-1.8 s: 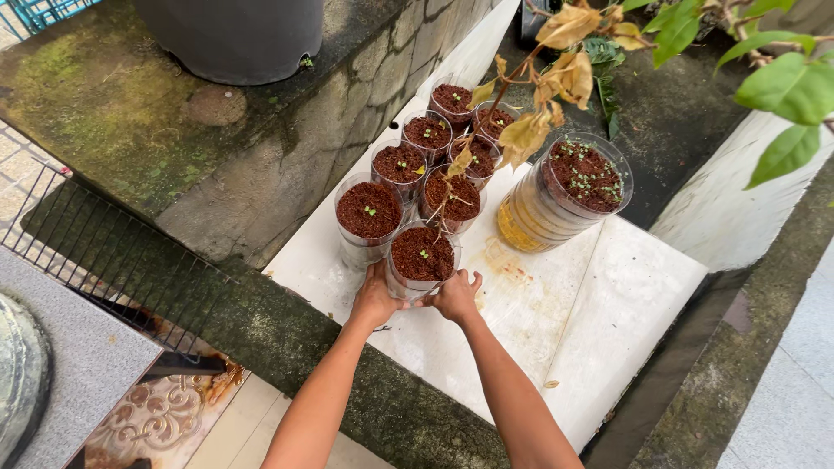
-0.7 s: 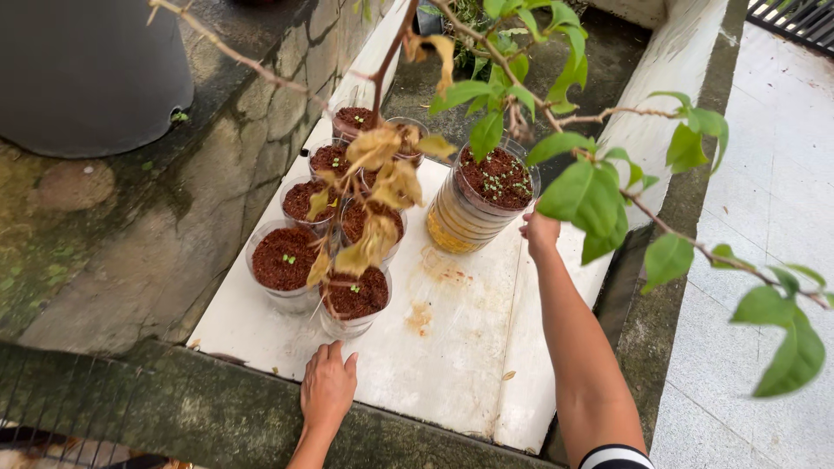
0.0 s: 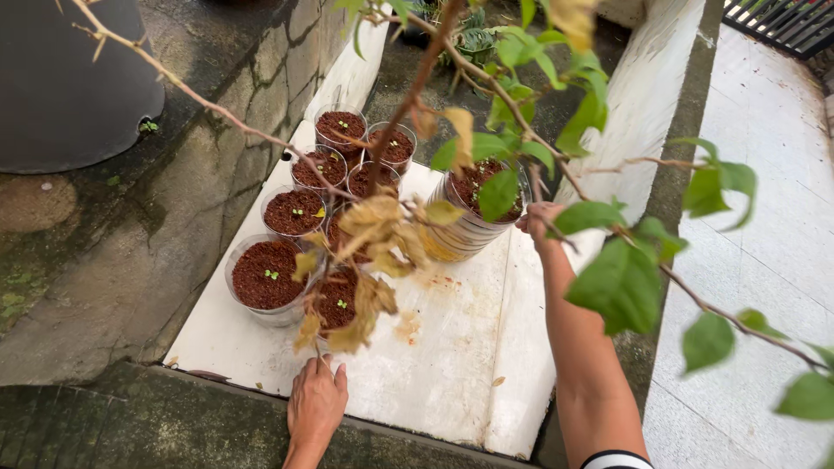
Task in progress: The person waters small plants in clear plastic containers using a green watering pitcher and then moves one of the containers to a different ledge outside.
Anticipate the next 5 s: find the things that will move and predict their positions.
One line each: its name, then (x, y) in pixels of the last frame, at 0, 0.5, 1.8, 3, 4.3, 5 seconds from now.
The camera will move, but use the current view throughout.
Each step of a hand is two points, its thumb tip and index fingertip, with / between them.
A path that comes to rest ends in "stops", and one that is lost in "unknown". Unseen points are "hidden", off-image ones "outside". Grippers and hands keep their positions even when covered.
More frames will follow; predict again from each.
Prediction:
large ribbed clear container with many seedlings: (474, 205) (498, 218) (519, 207) (632, 147) hidden hidden
left hand: (341, 369)/(324, 358) (345, 367)/(331, 358) (343, 370)/(328, 363) (483, 409)/(506, 374) unknown
right hand: (528, 206)/(527, 208) (513, 233)/(512, 243) (452, 246)/(474, 229) outside/(579, 444) unknown

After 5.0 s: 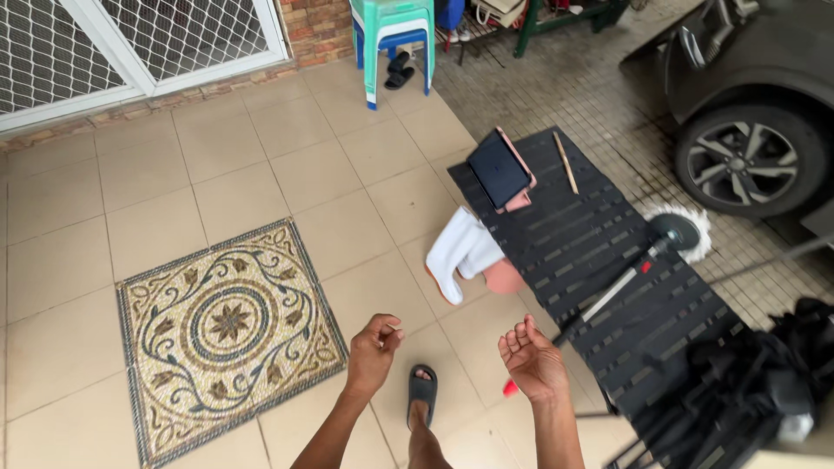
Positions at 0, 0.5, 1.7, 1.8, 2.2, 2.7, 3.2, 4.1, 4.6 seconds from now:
left hand: (399, 332)/(395, 325) (382, 161)/(379, 167) outside outside outside outside outside outside outside
right hand: (528, 322)/(527, 320) (463, 144)/(460, 144) outside outside outside outside outside outside outside

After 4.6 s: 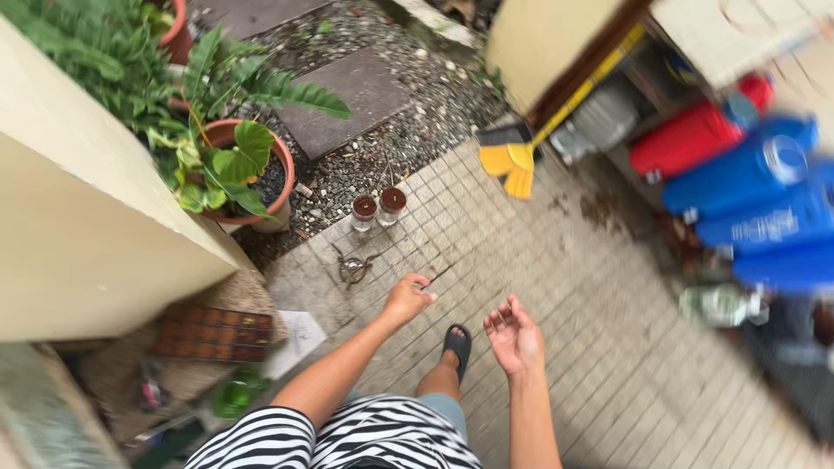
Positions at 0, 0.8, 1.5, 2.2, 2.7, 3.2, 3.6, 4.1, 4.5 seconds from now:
small clear plastic seedling container: (391, 205) (391, 205) (391, 205) (401, 206) (442, 213) (460, 249) (416, 381) outside outside
left hand: (435, 297)/(425, 284) (439, 257)/(416, 256) (414, 230)/(390, 230) (394, 221)/(384, 221) (449, 226)/(422, 229) (477, 255)/(445, 275) (470, 374)/(419, 428) outside outside
right hand: (515, 304)/(511, 301) (472, 173)/(470, 172) (425, 192)/(409, 182) (404, 209)/(384, 203) (446, 212)/(425, 208) (465, 232)/(426, 242) (436, 343)/(390, 364) outside outside

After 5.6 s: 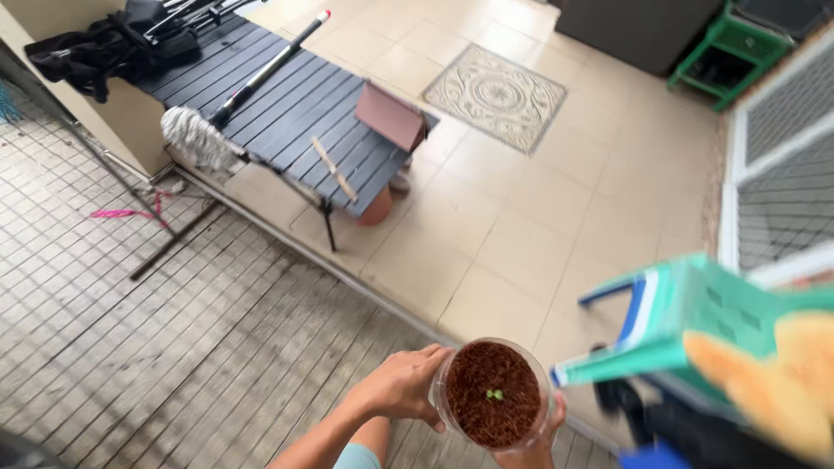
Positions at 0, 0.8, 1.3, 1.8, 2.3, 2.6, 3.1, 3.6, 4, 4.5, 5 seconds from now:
small clear plastic seedling container: (490, 393) (592, 67) outside outside outside outside outside outside outside outside outside
left hand: (437, 436)/(456, 351) (561, 72)/(556, 41) (541, 11)/outside outside outside outside outside outside outside outside outside
right hand: (476, 427)/(490, 391) (581, 112)/(607, 63) (548, 30)/(551, 1) outside outside outside outside outside outside outside outside

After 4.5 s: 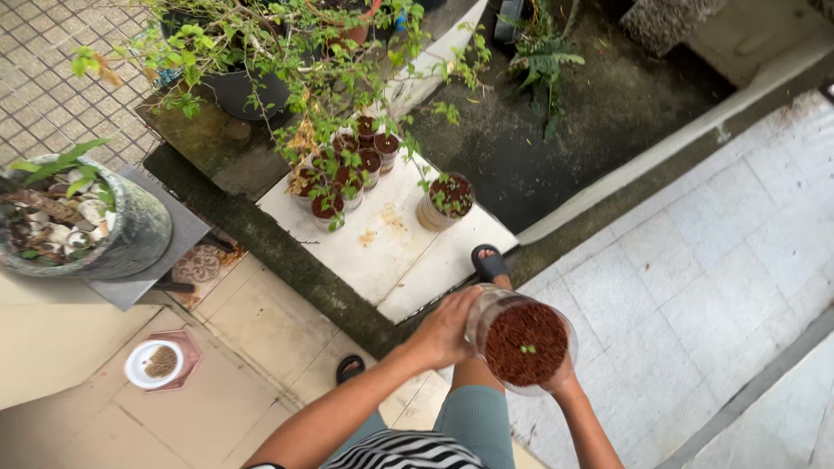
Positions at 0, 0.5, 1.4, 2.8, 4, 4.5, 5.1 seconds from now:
small clear plastic seedling container: (520, 339) (552, 224) (437, 156) (418, 180) (410, 172) stops
left hand: (480, 360)/(478, 288) (527, 252)/(511, 211) (441, 173)/(412, 155) (423, 199)/(396, 185) (414, 196)/(388, 181) (390, 243)/(388, 241) (358, 229)/(360, 230)
right hand: (523, 354)/(531, 323) (557, 244)/(555, 216) (437, 161)/(427, 144) (426, 188)/(423, 183) (421, 182)/(417, 177) (432, 150)/(425, 141) (422, 170)/(420, 173)

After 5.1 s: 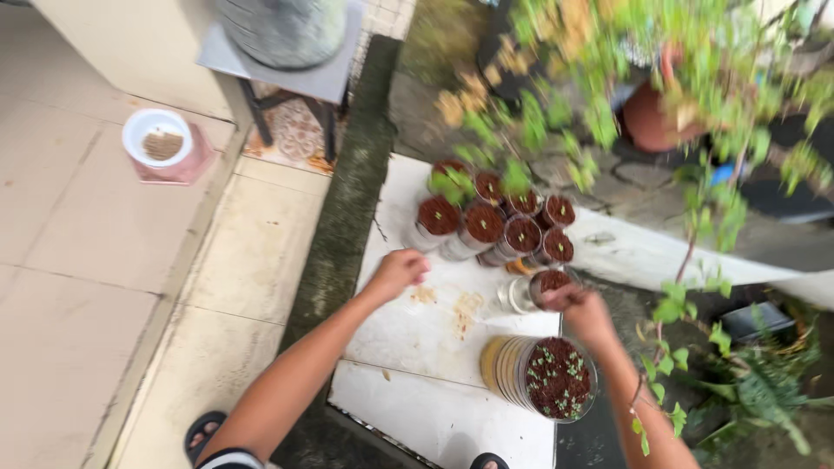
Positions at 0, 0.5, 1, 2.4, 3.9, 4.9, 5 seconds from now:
left hand: (422, 263)/(422, 268) (58, 387)/(72, 391) outside unknown
right hand: (559, 304)/(552, 304) (304, 379)/(306, 390) outside unknown

